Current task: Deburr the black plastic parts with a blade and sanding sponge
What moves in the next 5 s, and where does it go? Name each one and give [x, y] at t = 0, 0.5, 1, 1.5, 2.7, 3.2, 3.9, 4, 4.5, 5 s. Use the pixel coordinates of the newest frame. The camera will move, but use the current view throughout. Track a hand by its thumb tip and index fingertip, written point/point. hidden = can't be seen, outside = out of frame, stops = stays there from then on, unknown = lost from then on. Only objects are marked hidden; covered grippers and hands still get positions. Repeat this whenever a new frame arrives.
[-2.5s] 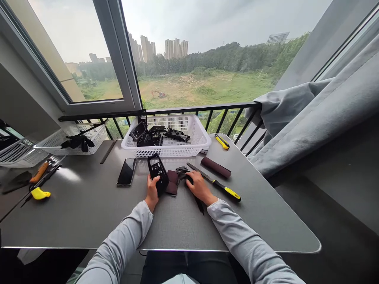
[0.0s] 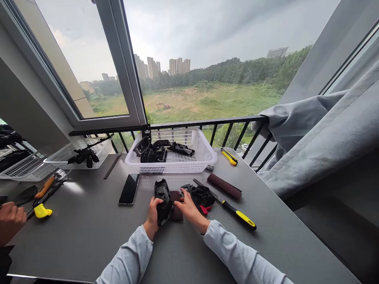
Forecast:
black plastic housing frame: [163, 200] [164, 202] [164, 202] [169, 204] [181, 206] [186, 196] [184, 192] [183, 192] [184, 195] [185, 195]
folded maroon sanding sheet: [176, 206] [175, 199] [176, 200] [191, 195] [200, 181] [207, 189] [201, 188] stops
left hand: [162, 200]/[160, 200] [164, 202]/[164, 200] [162, 203]/[163, 192] [165, 206]/[168, 194] [182, 176]/[177, 179] [182, 169]/[186, 176] [185, 176]/[191, 177] [186, 176]/[191, 178] [185, 175]/[191, 179] [186, 175]/[190, 184]
right hand: [177, 201]/[178, 188] [177, 207]/[178, 192] [178, 206]/[178, 193] [187, 190]/[186, 193] [195, 170]/[194, 173] [202, 178]/[199, 181] [197, 181]/[189, 178] [197, 181]/[188, 177] [199, 183]/[190, 180] [196, 181]/[193, 184]

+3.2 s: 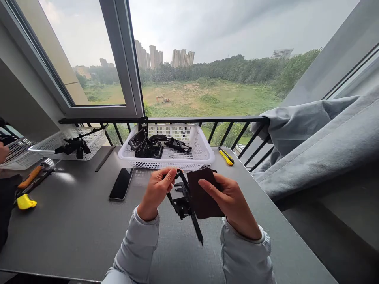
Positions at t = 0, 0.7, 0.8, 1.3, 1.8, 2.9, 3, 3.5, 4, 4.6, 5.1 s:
black plastic housing frame: [180, 197] [178, 193] [177, 193] [177, 196] [179, 196] [181, 196] [181, 195] [186, 187] [186, 193] [184, 187] [184, 187]
folded maroon sanding sheet: [204, 193] [199, 193] [199, 193] [200, 193] [200, 193] [206, 191] [205, 193] [215, 190] [210, 193] [204, 194] [204, 193]
left hand: [178, 168]/[181, 175] [181, 176]/[186, 177] [181, 176]/[186, 178] [181, 174]/[186, 179] [182, 175]/[185, 184] [179, 174]/[183, 177] [179, 172]/[182, 176] [179, 177]/[180, 176] [184, 180]/[180, 181] [183, 172]/[182, 175] [186, 171]/[183, 175]
right hand: [199, 179]/[195, 182] [193, 182]/[185, 178] [193, 182]/[184, 177] [195, 185]/[185, 181] [192, 182]/[189, 185] [199, 173]/[198, 177] [198, 173]/[196, 176] [211, 168]/[207, 173] [205, 173]/[200, 176] [201, 178]/[191, 181] [198, 181]/[192, 185]

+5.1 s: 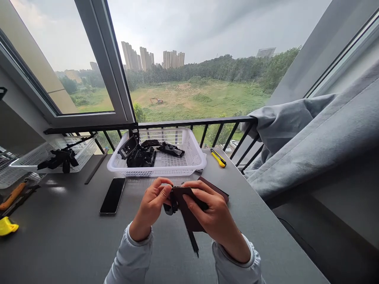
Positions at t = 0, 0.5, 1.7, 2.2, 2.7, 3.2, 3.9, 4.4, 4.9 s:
black plastic housing frame: [172, 202] [172, 202] [177, 188] [172, 187] [173, 192] [173, 196] [170, 210] [170, 210] [168, 213]
folded maroon sanding sheet: [191, 209] [194, 211] [202, 208] [193, 209] [202, 211] [193, 205] [197, 214] [196, 212] [203, 208]
left hand: [173, 186]/[172, 187] [174, 185]/[173, 189] [173, 186]/[161, 181] [170, 183]/[167, 179] [177, 199]/[173, 177] [176, 203]/[178, 177] [180, 201]/[186, 186] [178, 200]/[184, 185] [175, 189]/[176, 190]
right hand: [186, 195]/[180, 200] [186, 193]/[181, 199] [194, 186]/[190, 195] [185, 189]/[183, 197] [192, 185]/[186, 187] [190, 192]/[187, 197] [192, 197]/[186, 200] [192, 196]/[185, 199] [198, 188]/[197, 194]

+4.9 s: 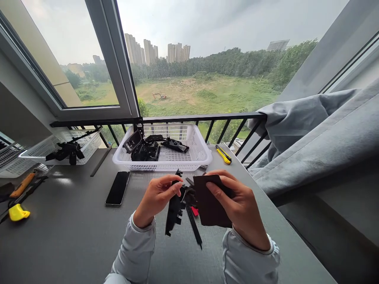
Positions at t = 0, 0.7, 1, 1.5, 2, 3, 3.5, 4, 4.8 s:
black plastic housing frame: [175, 205] [183, 195] [180, 197] [179, 197] [183, 191] [187, 167] [189, 168] [186, 166] [184, 166]
folded maroon sanding sheet: [211, 201] [206, 199] [195, 202] [193, 202] [207, 197] [197, 202] [201, 204] [203, 203] [195, 204]
left hand: [182, 182]/[183, 183] [177, 177]/[181, 177] [174, 176]/[182, 175] [176, 178]/[183, 177] [175, 174]/[172, 174] [176, 177]/[172, 177] [179, 178]/[168, 176] [160, 168]/[153, 167] [174, 179]/[176, 176]
right hand: [207, 181]/[205, 187] [202, 180]/[199, 183] [193, 185]/[188, 188] [192, 183]/[187, 186] [204, 177]/[203, 183] [193, 181]/[191, 187] [197, 181]/[195, 188] [197, 181]/[196, 188] [190, 183]/[192, 194]

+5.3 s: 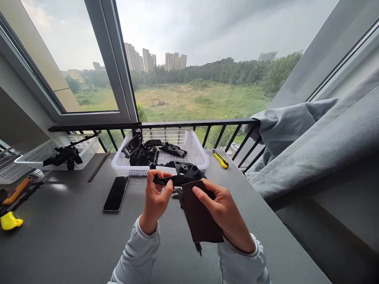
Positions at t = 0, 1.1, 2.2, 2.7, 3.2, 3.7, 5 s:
black plastic housing frame: [181, 173] [182, 168] [177, 171] [176, 166] [164, 168] [161, 170] [172, 173]
folded maroon sanding sheet: [201, 211] [198, 204] [201, 209] [204, 201] [198, 206] [193, 206] hidden
left hand: [172, 180]/[162, 178] [175, 180]/[175, 171] [173, 178]/[165, 173] [166, 172]/[159, 164] [182, 179]/[155, 160] [174, 181]/[161, 166] [182, 179]/[170, 164]
right hand: [192, 187]/[195, 197] [194, 182]/[195, 192] [198, 183]/[196, 187] [206, 175]/[201, 176] [196, 179]/[191, 179] [190, 183]/[197, 198] unknown

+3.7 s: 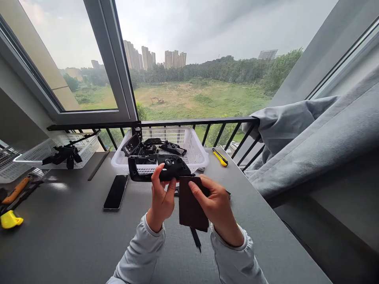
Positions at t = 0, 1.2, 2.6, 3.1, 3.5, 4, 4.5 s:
black plastic housing frame: [161, 168] [172, 171] [158, 164] [175, 169] [174, 170] [155, 165] [145, 165]
folded maroon sanding sheet: [193, 204] hidden [205, 206] [199, 200] [197, 198] [204, 202] [196, 205]
left hand: [174, 179]/[161, 164] [182, 177]/[170, 162] [175, 178]/[175, 173] [178, 178]/[174, 176] [185, 181]/[179, 176] [177, 175]/[171, 178] [177, 179]/[179, 178]

